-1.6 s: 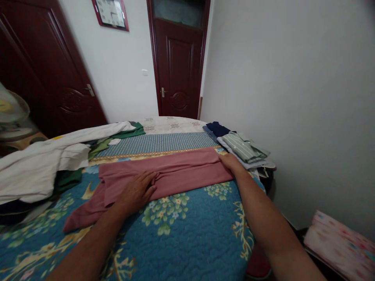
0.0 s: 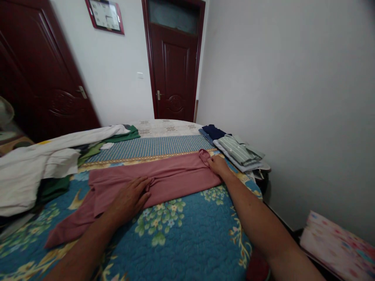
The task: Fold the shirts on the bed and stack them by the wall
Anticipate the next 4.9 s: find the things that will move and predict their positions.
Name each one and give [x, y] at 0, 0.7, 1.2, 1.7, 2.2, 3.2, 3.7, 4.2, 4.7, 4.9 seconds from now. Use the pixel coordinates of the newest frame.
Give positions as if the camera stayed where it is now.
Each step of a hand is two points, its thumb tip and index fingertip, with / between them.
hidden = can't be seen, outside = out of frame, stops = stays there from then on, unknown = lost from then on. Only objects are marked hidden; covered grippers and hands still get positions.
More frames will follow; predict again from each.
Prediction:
pink shirt: [155, 180] [155, 180] [155, 182] [155, 183] [139, 185] [133, 185] [134, 187] [136, 187] [134, 188] [132, 189]
left hand: [150, 193]/[153, 181] [150, 193]/[153, 182] [150, 194]/[154, 182] [149, 194]/[154, 181] [148, 196]/[154, 182] [149, 195]/[154, 182] [163, 200]/[165, 190] [169, 183]/[172, 185] [173, 191]/[174, 176] [177, 192]/[178, 187]
right hand: [209, 158]/[210, 162] [213, 155]/[212, 159] [212, 157]/[211, 158] [213, 159]/[211, 160] [173, 172]/[170, 168] [171, 191]/[169, 194] [179, 175]/[179, 178] [186, 191]/[178, 182] [177, 184]/[176, 183] [180, 192]/[179, 189]

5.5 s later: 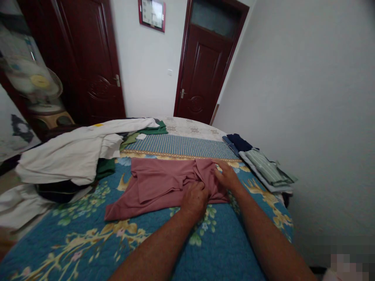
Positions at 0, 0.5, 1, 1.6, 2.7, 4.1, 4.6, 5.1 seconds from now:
left hand: [207, 195]/[208, 198] [209, 199]/[207, 195] [208, 196]/[206, 199] [204, 195]/[204, 197] [202, 192]/[201, 179] [203, 196]/[203, 197] [203, 195]/[203, 193] [205, 197]/[202, 181]
right hand: [215, 169]/[210, 162] [203, 163]/[199, 164] [200, 160]/[196, 163] [194, 160]/[190, 159] [209, 163]/[209, 156] [232, 202]/[234, 206] [212, 197]/[211, 182] [205, 184]/[207, 171]

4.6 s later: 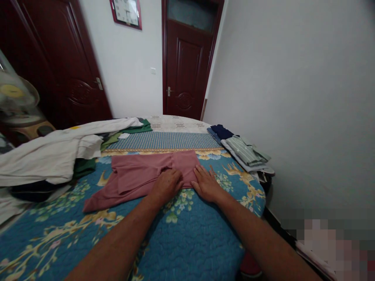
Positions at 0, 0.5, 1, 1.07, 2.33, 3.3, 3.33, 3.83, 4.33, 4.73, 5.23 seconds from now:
pink shirt: [149, 175] [149, 174] [148, 175] [147, 175] [151, 173] [158, 175] [158, 174] [153, 177] [141, 179] [140, 177] [137, 175]
left hand: [182, 182]/[182, 180] [184, 184]/[182, 171] [184, 184]/[181, 169] [184, 184]/[181, 169] [189, 170]/[188, 162] [140, 171]/[142, 171] [141, 172]/[143, 172] [145, 171]/[149, 170] unknown
right hand: [191, 183]/[191, 171] [184, 173]/[187, 162] [180, 160]/[187, 153] [180, 158]/[187, 151] [188, 179]/[191, 167] [196, 167]/[198, 170] [196, 168]/[198, 171] [183, 157]/[185, 158] [152, 161]/[153, 164] [158, 170]/[158, 162] [158, 172]/[160, 164]

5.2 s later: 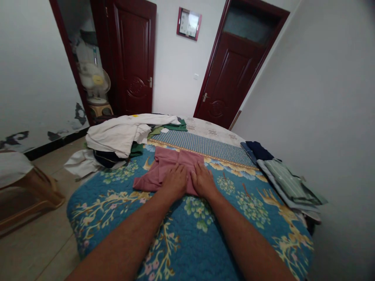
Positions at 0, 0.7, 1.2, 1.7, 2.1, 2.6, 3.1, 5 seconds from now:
pink shirt: [174, 168] [174, 169] [175, 169] [179, 170] [179, 170] [197, 175] [214, 181] [203, 180]
left hand: [186, 175]/[188, 168] [188, 181]/[183, 167] [187, 180]/[184, 167] [176, 175]/[178, 170] [176, 172]/[179, 167] [179, 171]/[182, 167] [186, 171]/[189, 167] unknown
right hand: [192, 172]/[194, 164] [192, 155]/[195, 157] [193, 169]/[196, 161] [202, 178]/[207, 168] [198, 167]/[200, 172] [220, 171]/[221, 172] [235, 177]/[232, 178] [215, 172]/[209, 168]

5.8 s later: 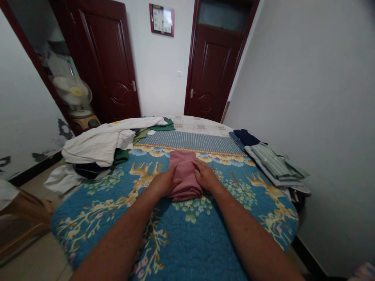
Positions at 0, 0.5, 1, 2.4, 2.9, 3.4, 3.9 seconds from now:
pink shirt: [185, 176] [183, 170] [184, 173] [184, 173] [184, 174] [183, 172] [186, 166]
left hand: [180, 181]/[178, 166] [181, 169]/[185, 164] [193, 165]/[194, 160] [186, 197]/[190, 180] [188, 204]/[192, 188] [178, 188]/[185, 181] [163, 164]/[163, 162]
right hand: [196, 169]/[192, 161] [179, 182]/[184, 166] [181, 196]/[180, 174] [188, 169]/[187, 160] [192, 156]/[192, 154] [194, 163]/[187, 158] [201, 152]/[201, 154]

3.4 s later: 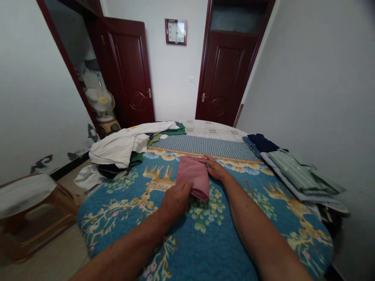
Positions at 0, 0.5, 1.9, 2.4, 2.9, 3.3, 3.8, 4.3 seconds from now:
pink shirt: [193, 176] [196, 170] [193, 183] stops
left hand: [187, 193]/[195, 186] [174, 168]/[174, 166] [174, 181]/[177, 181] [186, 171]/[189, 164] [186, 182]/[188, 170] [184, 186]/[185, 173] [177, 184]/[179, 184] [171, 171]/[172, 163]
right hand: [204, 168]/[198, 162] [212, 157]/[212, 159] [217, 188]/[214, 187] [207, 174]/[207, 163] [202, 182]/[204, 170] [207, 188]/[209, 174] [221, 180]/[220, 172] [219, 183]/[220, 173]

